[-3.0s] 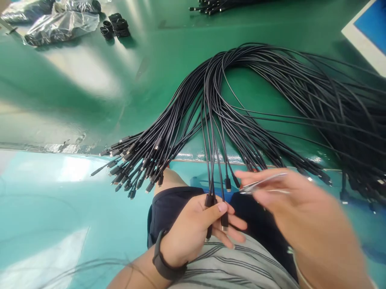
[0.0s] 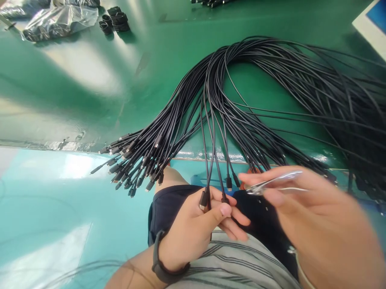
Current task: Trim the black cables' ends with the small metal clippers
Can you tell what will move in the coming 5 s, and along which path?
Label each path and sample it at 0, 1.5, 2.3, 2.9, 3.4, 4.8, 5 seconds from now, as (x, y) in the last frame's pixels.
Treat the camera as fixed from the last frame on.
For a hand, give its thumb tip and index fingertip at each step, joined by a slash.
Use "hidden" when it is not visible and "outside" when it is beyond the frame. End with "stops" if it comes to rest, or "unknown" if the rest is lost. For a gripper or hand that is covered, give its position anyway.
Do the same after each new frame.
small metal nail clippers: (270, 184) (242, 183) (241, 182) (240, 182) (241, 182) (242, 186) (241, 179)
small bunch of black cables: (210, 153) (212, 153) (214, 152) (214, 152) (215, 151) (220, 149) (224, 150)
left hand: (233, 202)/(233, 205) (229, 200)/(231, 203) (228, 200)/(233, 205) (226, 200)/(233, 207) (226, 199)/(234, 208) (232, 201)/(235, 213) (231, 201)/(240, 211)
right hand: (254, 187)/(255, 184) (237, 180)/(236, 179) (235, 180)/(235, 182) (230, 183)/(231, 183) (229, 182)/(233, 185) (237, 186)/(233, 185) (236, 178)/(234, 178)

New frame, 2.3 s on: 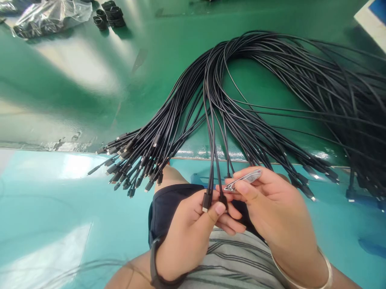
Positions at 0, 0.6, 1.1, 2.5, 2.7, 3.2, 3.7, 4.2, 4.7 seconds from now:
small metal nail clippers: (241, 181) (240, 181) (241, 181) (243, 186) (241, 178) (248, 165) (252, 190) (254, 189) (255, 200)
small bunch of black cables: (213, 151) (214, 151) (214, 150) (219, 148) (224, 149) (222, 147) (220, 149) (221, 150) (209, 150)
left hand: (228, 200)/(234, 205) (226, 200)/(233, 207) (227, 199)/(235, 208) (233, 201)/(236, 213) (231, 201)/(241, 211) (243, 216)/(242, 216) (230, 202)/(244, 212) (233, 202)/(247, 211) (247, 212)/(225, 215)
right hand: (236, 179)/(235, 181) (230, 182)/(231, 183) (230, 181)/(233, 185) (238, 186)/(234, 185) (236, 177)/(235, 177) (241, 166)/(242, 163) (244, 191)/(242, 189) (246, 190)/(245, 188) (247, 201)/(247, 196)

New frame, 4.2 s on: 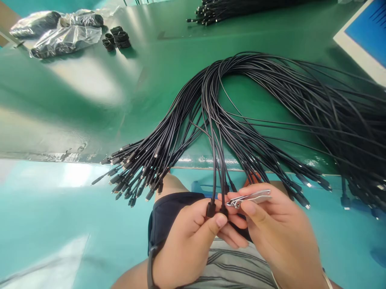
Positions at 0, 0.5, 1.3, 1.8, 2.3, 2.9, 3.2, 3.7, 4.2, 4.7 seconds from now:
small metal nail clippers: (247, 198) (248, 209) (249, 214) (247, 210) (275, 189) (244, 196) (246, 196) (249, 204) (251, 206) (243, 198)
small bunch of black cables: (217, 161) (206, 161) (207, 162) (212, 162) (220, 163) (216, 161) (218, 161) (220, 161) (220, 161) (212, 161)
left hand: (229, 210)/(242, 219) (242, 220)/(222, 223) (240, 217)/(218, 222) (246, 226)/(231, 224) (231, 213)/(242, 210) (234, 209)/(240, 227) (230, 211)/(241, 220) (219, 208)/(234, 226) (216, 210)/(239, 224) (229, 214)/(211, 220)
right hand: (240, 199)/(240, 197) (241, 210)/(240, 205) (236, 214)/(236, 207) (240, 215)/(237, 213) (256, 192)/(255, 188) (237, 195)/(235, 196) (241, 194)/(238, 192) (240, 210)/(244, 201) (245, 213)/(247, 199) (235, 197)/(235, 194)

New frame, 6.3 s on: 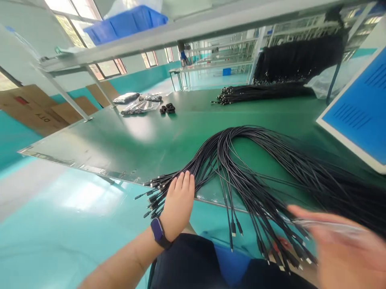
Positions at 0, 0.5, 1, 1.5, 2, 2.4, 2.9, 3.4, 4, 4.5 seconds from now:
small metal nail clippers: (232, 218) (224, 213) (257, 211) (244, 213) (229, 225) (224, 221) (235, 223) (236, 216) (243, 216) (242, 217)
small bunch of black cables: (196, 170) (192, 172) (204, 194) (208, 200) (206, 205) (206, 204) (211, 195) (212, 192) stops
left hand: (188, 194)/(194, 176) (191, 192)/(187, 189) (204, 188)/(210, 209) (214, 207)/(221, 214) (204, 216)/(213, 222) (208, 239)/(213, 246) (226, 232)/(227, 231) (230, 229)/(230, 230) (238, 236)/(228, 237) (234, 232)/(232, 238)

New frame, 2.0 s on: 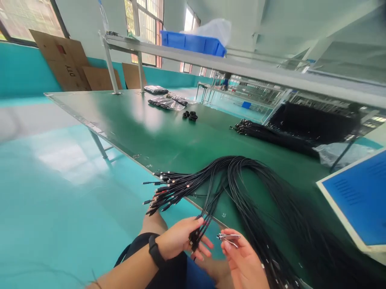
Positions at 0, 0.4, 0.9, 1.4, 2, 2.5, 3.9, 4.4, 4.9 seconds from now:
small metal nail clippers: (227, 238) (225, 232) (235, 237) (240, 231) (245, 234) (244, 234) (237, 239) (250, 246) (241, 244)
small bunch of black cables: (208, 213) (208, 211) (217, 205) (220, 203) (219, 205) (221, 206) (223, 213) stops
left hand: (207, 221)/(208, 231) (205, 242)/(204, 252) (226, 241)/(224, 242) (231, 241)/(228, 242) (235, 250)/(223, 248) (232, 245)/(227, 250) (232, 247)/(232, 250) (226, 245)/(217, 253) (229, 255)/(228, 267)
right hand: (226, 239)/(225, 231) (224, 232)/(222, 224) (238, 236)/(234, 231) (241, 231)/(238, 228) (245, 234)/(241, 231) (243, 234)/(240, 231) (236, 238)/(232, 237) (241, 243)/(240, 237) (237, 246)/(237, 238)

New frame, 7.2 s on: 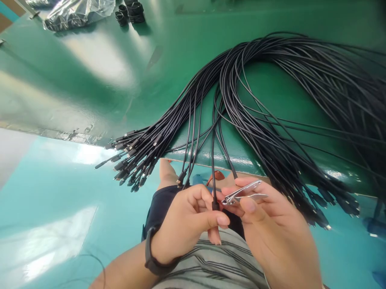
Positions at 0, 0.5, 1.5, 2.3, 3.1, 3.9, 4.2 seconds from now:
small metal nail clippers: (241, 193) (238, 190) (252, 215) (255, 205) (237, 195) (245, 200) (245, 202)
small bunch of black cables: (213, 163) (214, 163) (193, 143) (198, 148) (210, 150) (219, 153) (219, 153)
left hand: (230, 216)/(212, 213) (233, 211)/(210, 214) (189, 172)/(185, 176) (202, 184)/(201, 189) (211, 216)/(228, 220) (230, 220)/(235, 221) (232, 221)/(236, 220)
right hand: (242, 194)/(237, 184) (238, 191)/(233, 184) (245, 224)/(233, 205) (249, 211)/(239, 189) (233, 198)/(231, 191) (243, 198)/(241, 196) (238, 198)/(238, 198)

